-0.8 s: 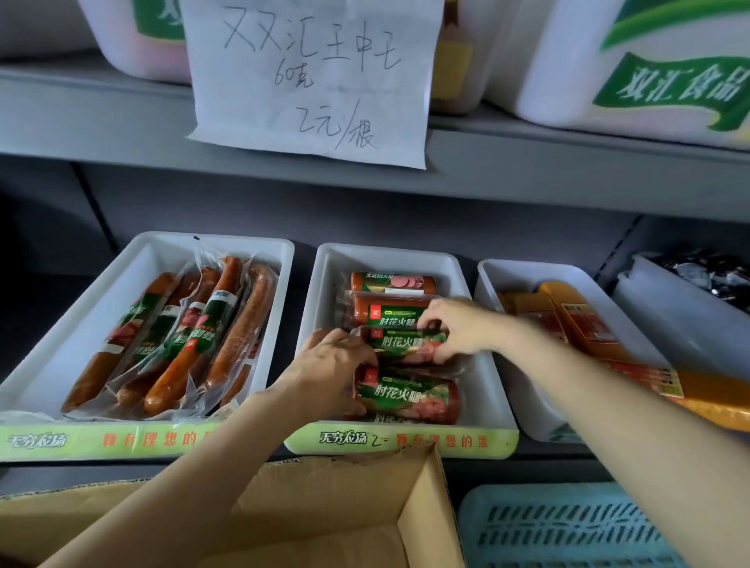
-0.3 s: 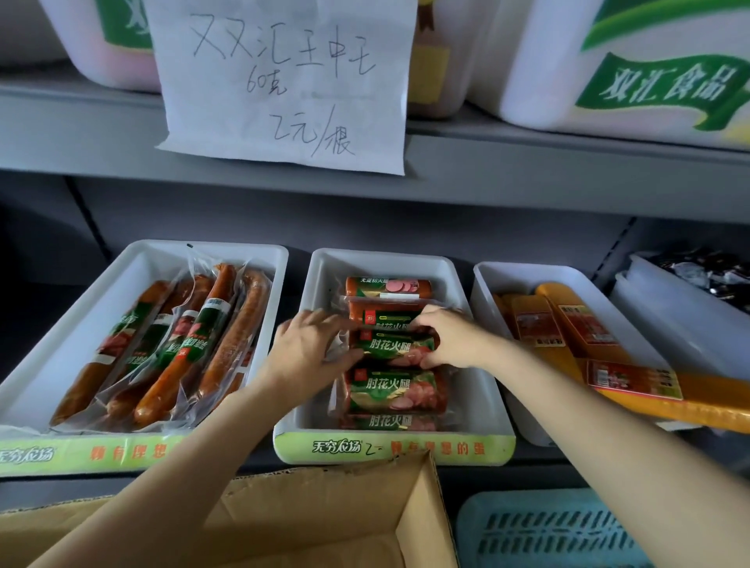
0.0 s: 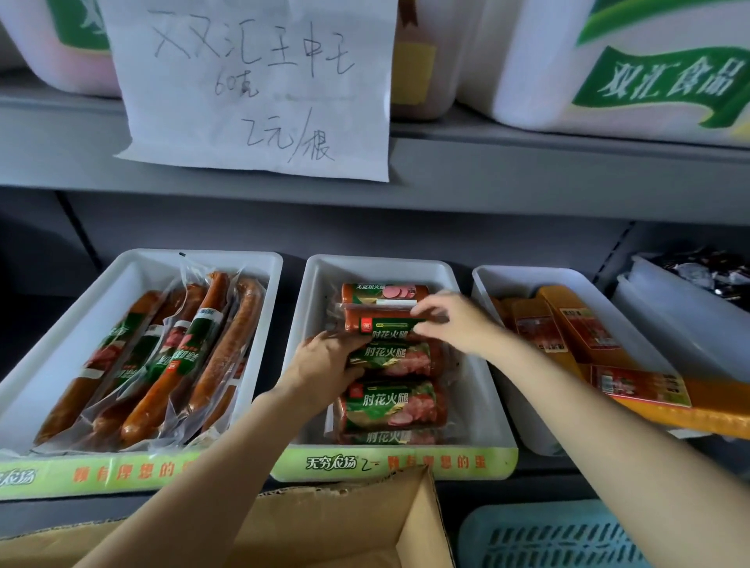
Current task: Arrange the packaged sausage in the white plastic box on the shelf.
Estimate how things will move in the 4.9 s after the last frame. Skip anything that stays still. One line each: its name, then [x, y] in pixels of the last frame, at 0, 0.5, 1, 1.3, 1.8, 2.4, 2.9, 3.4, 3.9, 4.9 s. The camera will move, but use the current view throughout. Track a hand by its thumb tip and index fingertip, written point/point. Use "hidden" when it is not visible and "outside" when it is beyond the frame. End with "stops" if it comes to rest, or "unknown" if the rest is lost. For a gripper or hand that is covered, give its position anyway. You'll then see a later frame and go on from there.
green-labeled ham sausage pack: [393, 324] [388, 322] [386, 318] [387, 315] [382, 313] [381, 319] stops
long orange sausage with red label: [664, 396] [664, 396] [664, 396] [664, 396] [664, 396] [664, 396] [664, 396] [658, 397] [654, 396] [649, 396]
left hand: [364, 365]/[373, 328] [361, 371]/[370, 333] [360, 365]/[370, 330] [361, 366]/[370, 331] [357, 360]/[364, 322] [369, 418]/[377, 376] [362, 393]/[371, 360] [502, 370]/[507, 347] [536, 399]/[528, 360] [602, 399]/[580, 372]
right hand: [415, 327]/[410, 310] [423, 332]/[417, 308] [416, 323]/[412, 304] [413, 312]/[413, 301] [411, 319]/[403, 293] [420, 410]/[406, 374] [432, 408]/[423, 366] [640, 406]/[636, 366] [547, 395]/[522, 347] [696, 421]/[658, 380]

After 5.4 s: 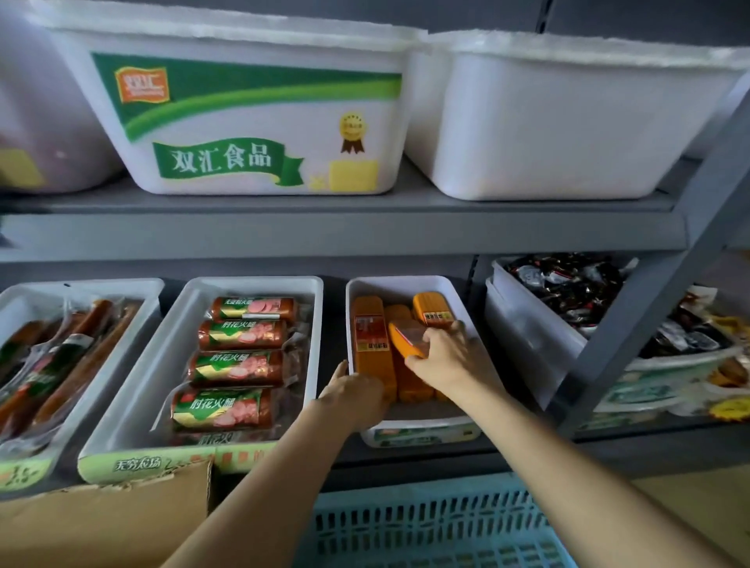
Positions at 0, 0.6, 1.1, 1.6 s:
long orange sausage with red label: [424, 349] [415, 363] [406, 341] [407, 343]
left hand: [376, 398]/[379, 398] [383, 380]/[378, 382] [389, 378]/[389, 374] [375, 363]/[391, 343]
right hand: [404, 356]/[421, 344] [424, 406]/[401, 352] [418, 386]/[395, 351] [427, 379]/[409, 337]

